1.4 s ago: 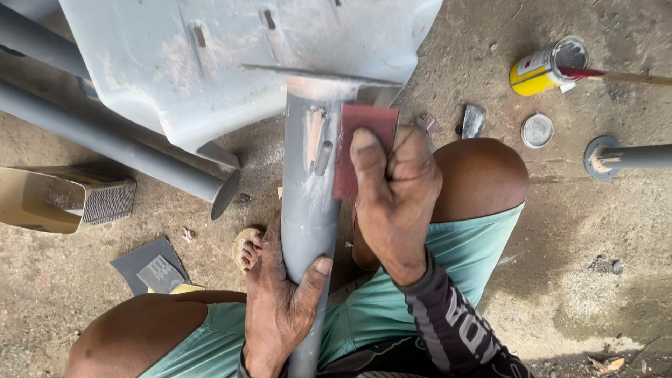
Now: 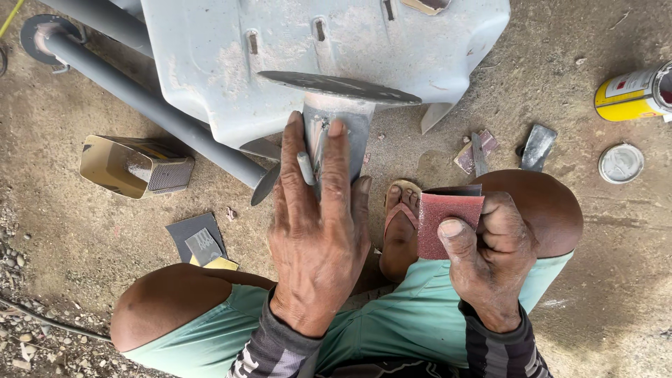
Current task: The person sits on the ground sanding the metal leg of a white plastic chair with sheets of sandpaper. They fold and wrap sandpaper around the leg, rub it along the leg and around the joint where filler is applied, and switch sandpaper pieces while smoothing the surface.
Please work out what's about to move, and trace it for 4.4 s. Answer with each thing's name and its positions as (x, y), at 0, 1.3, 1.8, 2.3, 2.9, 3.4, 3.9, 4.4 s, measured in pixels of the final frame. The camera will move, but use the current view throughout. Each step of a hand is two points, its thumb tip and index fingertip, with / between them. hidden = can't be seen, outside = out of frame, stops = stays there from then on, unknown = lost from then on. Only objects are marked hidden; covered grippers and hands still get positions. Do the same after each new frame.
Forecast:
grey metal leg with round flange: (338, 142) (380, 143) (388, 135) (382, 135) (372, 161) (363, 175) (374, 163) (399, 141)
folded red sandpaper: (448, 220) (410, 122) (406, 118) (416, 128) (419, 122) (367, 138) (375, 128) (393, 107)
left hand: (365, 182)/(339, 123) (408, 207)/(348, 135) (396, 207)/(356, 137) (396, 201)/(352, 133) (394, 210)/(330, 143) (384, 210)/(320, 151) (396, 215)/(335, 146) (420, 198)/(356, 136)
right hand: (439, 219)/(446, 211) (433, 138)/(421, 110) (439, 137)/(412, 108) (456, 145)/(413, 113) (442, 135)/(425, 114) (411, 158)/(390, 116) (430, 147)/(390, 114) (450, 132)/(421, 98)

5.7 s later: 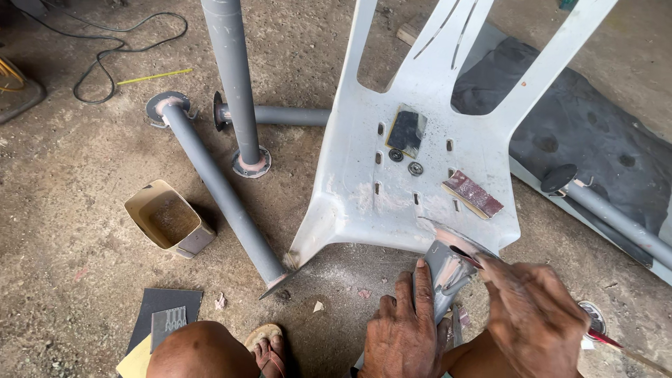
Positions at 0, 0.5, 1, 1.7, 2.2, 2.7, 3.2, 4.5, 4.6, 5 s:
grey metal leg with round flange: (444, 278) (444, 279) (444, 279) (440, 279) (401, 289) (382, 270) (364, 278) (428, 266) (425, 268) (440, 268)
folded red sandpaper: (466, 257) (462, 266) (485, 280) (471, 275) (530, 325) (477, 318) (473, 317) (522, 320) (524, 321) (534, 326)
left hand: (449, 325)/(414, 263) (447, 327)/(416, 267) (447, 327)/(416, 265) (445, 322)/(411, 263) (423, 346)/(416, 298) (396, 318)/(406, 269) (369, 324)/(370, 279) (454, 325)/(445, 259) (451, 331)/(443, 265) (454, 329)/(459, 273)
right hand: (493, 282)/(491, 262) (491, 284)/(491, 265) (495, 283)/(501, 270) (499, 297)/(501, 285) (543, 334)/(551, 321) (497, 327)/(492, 305) (492, 326)/(488, 305) (542, 333)/(541, 309) (541, 330)/(539, 305) (560, 327)/(555, 324)

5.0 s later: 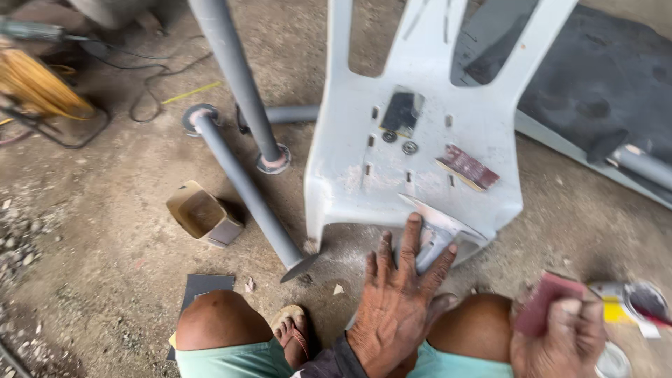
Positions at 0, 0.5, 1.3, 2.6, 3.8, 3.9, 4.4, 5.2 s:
grey metal leg with round flange: (433, 244) (399, 281) (402, 283) (406, 291) (406, 287) (406, 289) (410, 290) (411, 282)
folded red sandpaper: (546, 302) (453, 306) (438, 282) (448, 278) (433, 293) (439, 292) (461, 306) (456, 332)
left hand: (450, 304)/(450, 247) (413, 303)/(376, 229) (402, 277)/(396, 235) (402, 279)/(396, 236) (399, 281)/(397, 240) (398, 283)/(396, 243) (401, 281)/(400, 240) (421, 348)/(397, 264)
right hand: (574, 302)/(570, 300) (466, 294)/(465, 287) (448, 261)/(452, 260) (450, 268)/(451, 273) (449, 268)/(450, 272) (448, 269)/(449, 273) (477, 295)/(474, 292) (449, 328)/(460, 320)

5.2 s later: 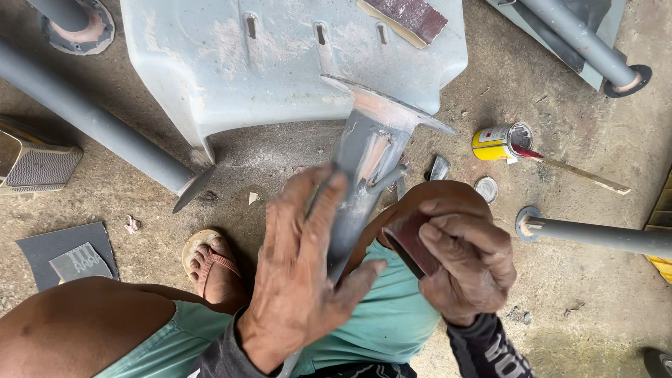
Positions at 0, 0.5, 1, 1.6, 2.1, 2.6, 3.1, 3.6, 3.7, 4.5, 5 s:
grey metal leg with round flange: (355, 200) (327, 204) (327, 206) (330, 201) (330, 202) (329, 210) (321, 216) stops
folded red sandpaper: (412, 242) (358, 202) (376, 189) (391, 178) (458, 184) (382, 185) (368, 169) (364, 175) (366, 148) (386, 162) (368, 183)
left hand: (375, 269)/(336, 185) (353, 257)/(312, 153) (347, 257)/(315, 152) (349, 255)/(315, 151) (346, 252)/(314, 155) (318, 220)/(299, 168) (309, 222)/(293, 169) stops
right hand: (400, 235)/(418, 230) (383, 204)/(367, 198) (380, 198)/(366, 185) (392, 180)/(373, 180) (440, 191)/(448, 175) (388, 196)/(386, 190) (365, 178)/(369, 177) (360, 176)/(373, 159) (360, 168)/(379, 163) (390, 171)/(400, 172) (377, 189)/(378, 189)

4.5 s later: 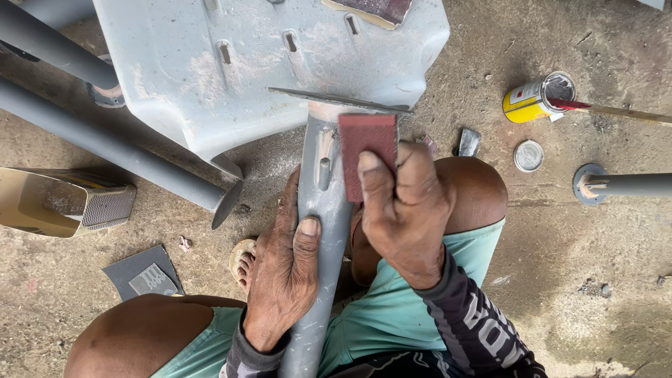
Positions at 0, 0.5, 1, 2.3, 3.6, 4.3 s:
grey metal leg with round flange: (323, 210) (324, 213) (318, 211) (366, 201) (284, 209) (282, 215)
folded red sandpaper: (368, 153) (359, 177) (354, 190) (453, 164) (306, 178) (315, 176)
left hand: (309, 218)/(295, 171) (308, 220)/(293, 173) (310, 220)/(297, 175) (379, 251)/(318, 179) (293, 226)/(262, 174) (277, 223)/(258, 177)
right hand: (373, 162)/(384, 160) (368, 181)/(371, 181) (356, 179)/(363, 177) (429, 154)/(444, 147) (307, 179)/(320, 173) (306, 178)/(322, 178)

